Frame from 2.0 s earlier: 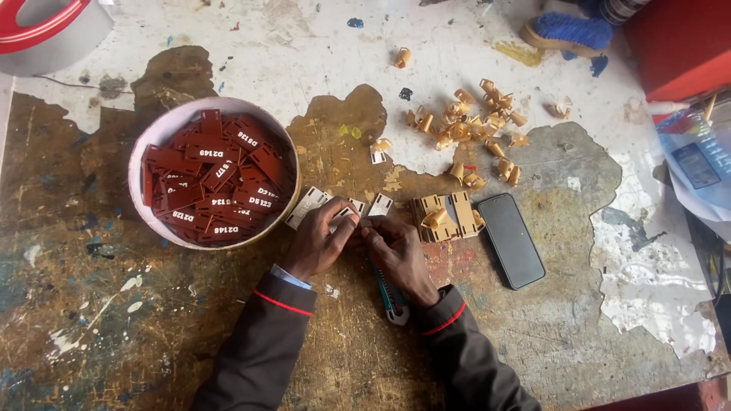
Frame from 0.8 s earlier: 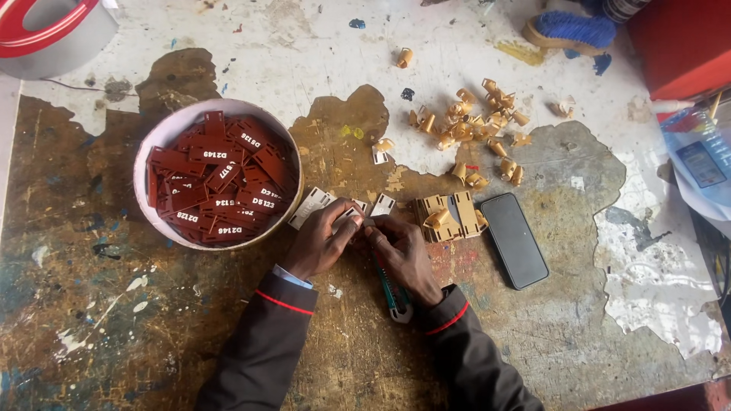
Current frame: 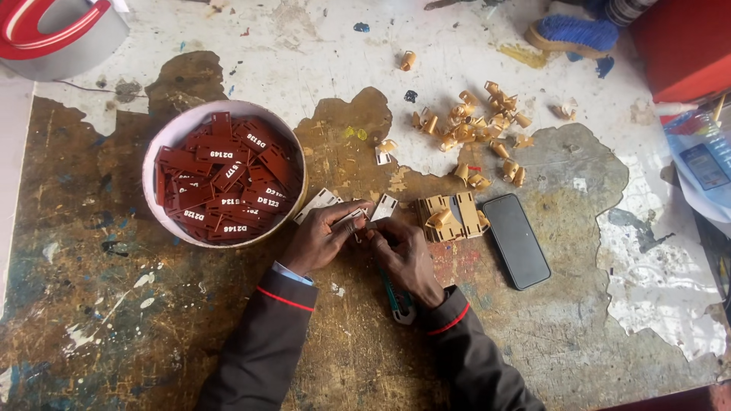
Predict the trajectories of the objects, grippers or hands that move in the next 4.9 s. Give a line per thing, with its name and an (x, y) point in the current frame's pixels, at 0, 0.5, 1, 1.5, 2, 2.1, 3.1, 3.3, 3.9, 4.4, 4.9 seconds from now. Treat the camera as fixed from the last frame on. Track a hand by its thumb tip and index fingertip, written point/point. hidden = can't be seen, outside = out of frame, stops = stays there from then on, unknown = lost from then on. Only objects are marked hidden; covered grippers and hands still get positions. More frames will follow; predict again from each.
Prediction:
dark red numbered plastic tag: (351, 217) (349, 219) (351, 219) (353, 222) (350, 218) (347, 219) (371, 230) (369, 234) (358, 222) (349, 212) (343, 205)
curled tan backing paper: hidden hidden hidden hidden hidden hidden (376, 232) (375, 234) (368, 231) (370, 234) (363, 254)
left hand: (362, 219)/(372, 204) (363, 218)/(370, 207) (360, 223)/(374, 211) (356, 230)/(377, 214) (349, 215)/(370, 205) (349, 212)/(370, 203) (370, 238)/(383, 211) (368, 236)/(380, 213) (359, 221)/(367, 193) (348, 211)/(354, 180) (341, 202)/(342, 173)
right hand: (369, 232)/(365, 238) (368, 232)/(365, 238) (369, 234)/(363, 238) (366, 239)/(361, 244) (364, 244)/(355, 242) (366, 254)/(358, 254) (377, 230)/(375, 237) (380, 230)/(375, 237) (379, 230)/(376, 235) (382, 230)/(377, 237) (402, 225)/(396, 223)

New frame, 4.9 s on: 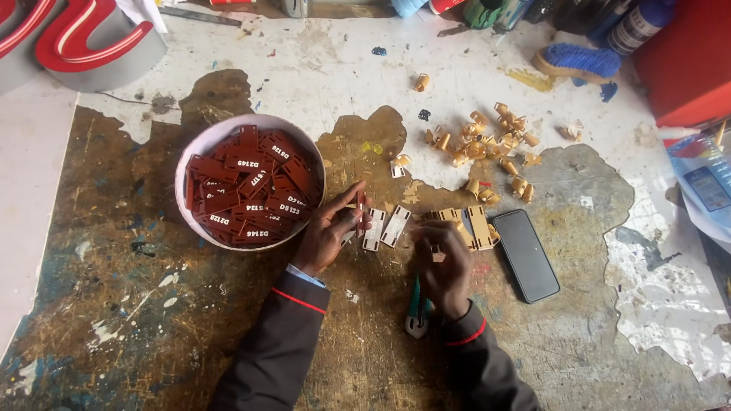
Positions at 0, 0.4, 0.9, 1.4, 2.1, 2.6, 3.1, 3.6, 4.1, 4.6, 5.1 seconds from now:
teal and red utility knife: (416, 304) (416, 304) (416, 304) (416, 304) (421, 263) (404, 265) (409, 267) (411, 261) (394, 256) (395, 255) (393, 250)
curled tan backing paper: (380, 259) (374, 274) hidden hidden hidden hidden hidden hidden hidden hidden hidden
left hand: (359, 210)/(361, 183) (358, 210)/(361, 182) (353, 208)/(363, 186) (355, 217)/(355, 178) (366, 217)/(357, 182) (354, 200)/(364, 202) (333, 190)/(365, 205) (348, 202)/(364, 190) (356, 207)/(365, 190) (361, 223)/(369, 194) (359, 208)/(364, 189)
right hand: (419, 233)/(413, 230) (383, 263)/(373, 257) (420, 229)/(425, 203) (420, 247)/(419, 234) (412, 268)/(408, 236) (408, 275)/(390, 230) (403, 269)/(392, 239) (398, 250)/(416, 227) (383, 254)/(394, 213) (384, 253)/(387, 216) (382, 254)/(386, 218)

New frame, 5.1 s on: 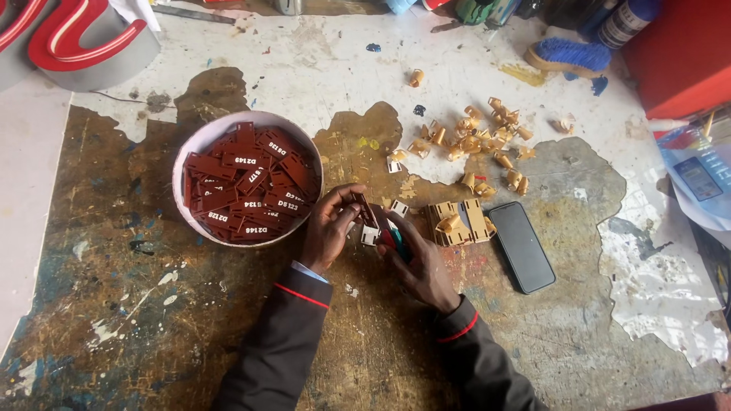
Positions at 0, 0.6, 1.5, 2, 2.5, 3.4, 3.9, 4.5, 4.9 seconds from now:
dark red numbered plastic tag: (365, 211) (363, 207) (361, 206) (363, 208) (362, 203) (388, 203) (414, 204) (413, 203) (404, 205)
teal and red utility knife: (394, 239) (394, 235) (392, 239) (392, 241) (395, 241) (414, 242) (437, 233) stops
left hand: (358, 204)/(362, 185) (356, 202)/(359, 173) (363, 210)/(367, 179) (363, 209)/(368, 177) (364, 210)/(361, 176) (395, 245)/(376, 174) (367, 226)/(359, 222) (366, 214)/(367, 194) (358, 216)/(362, 223)
right hand: (381, 248)/(385, 212) (381, 244)/(383, 208) (379, 251)/(379, 213) (386, 257)/(378, 219) (387, 256)/(379, 220) (403, 233)/(410, 208) (424, 225)/(439, 202) (422, 227)/(436, 202) (417, 227)/(432, 202)

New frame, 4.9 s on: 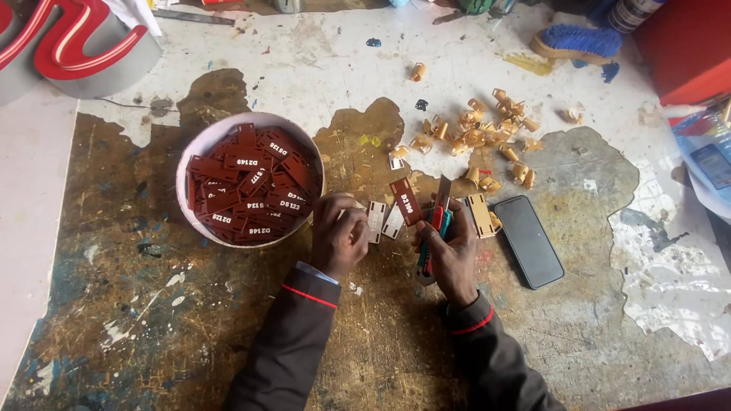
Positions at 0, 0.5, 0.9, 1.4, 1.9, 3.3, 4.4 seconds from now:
dark red numbered plastic tag: (405, 202) (386, 217) (386, 225) (387, 220) (380, 202) stops
teal and red utility knife: (435, 229) (420, 235) (425, 232) (431, 228) (397, 235) (396, 233) (398, 229)
left hand: (359, 215)/(363, 222) (383, 225)/(376, 177) (388, 235)/(390, 210) (384, 228)/(383, 206) (370, 210)/(374, 190) (376, 217)/(379, 195) (370, 212)/(372, 195)
right hand: (419, 224)/(434, 199) (403, 236)/(412, 209) (407, 231)/(415, 205) (412, 227)/(423, 201) (387, 241)/(388, 206) (399, 243)/(386, 211) (391, 244)/(383, 215)

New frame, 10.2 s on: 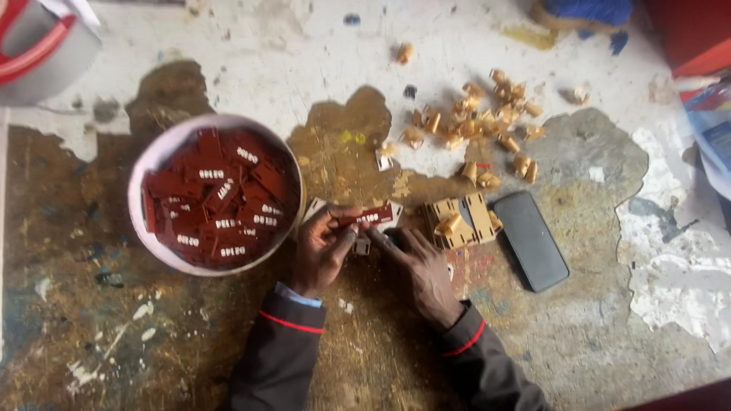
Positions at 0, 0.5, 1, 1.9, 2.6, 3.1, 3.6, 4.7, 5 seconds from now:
dark red numbered plastic tag: (367, 216) (368, 219) (366, 215) (359, 211) (350, 203) (358, 206) (363, 213) stops
teal and red utility knife: (387, 240) (388, 241) (391, 240) (406, 240) (391, 279) (396, 248) (387, 255) stops
left hand: (356, 224)/(359, 209) (357, 229)/(362, 214) (356, 229)/(360, 213) (353, 225)/(352, 205) (348, 219)/(339, 197) (356, 221)/(345, 201) (356, 225)/(353, 205) (355, 227)/(357, 210) (356, 228)/(357, 211)
right hand: (387, 255)/(364, 225) (379, 258)/(365, 229) (381, 256)/(368, 227) (390, 246)/(408, 195) (380, 257)/(365, 240) (387, 248)/(384, 227) (371, 258)/(374, 224) (376, 257)/(377, 230) (376, 257)/(379, 232)

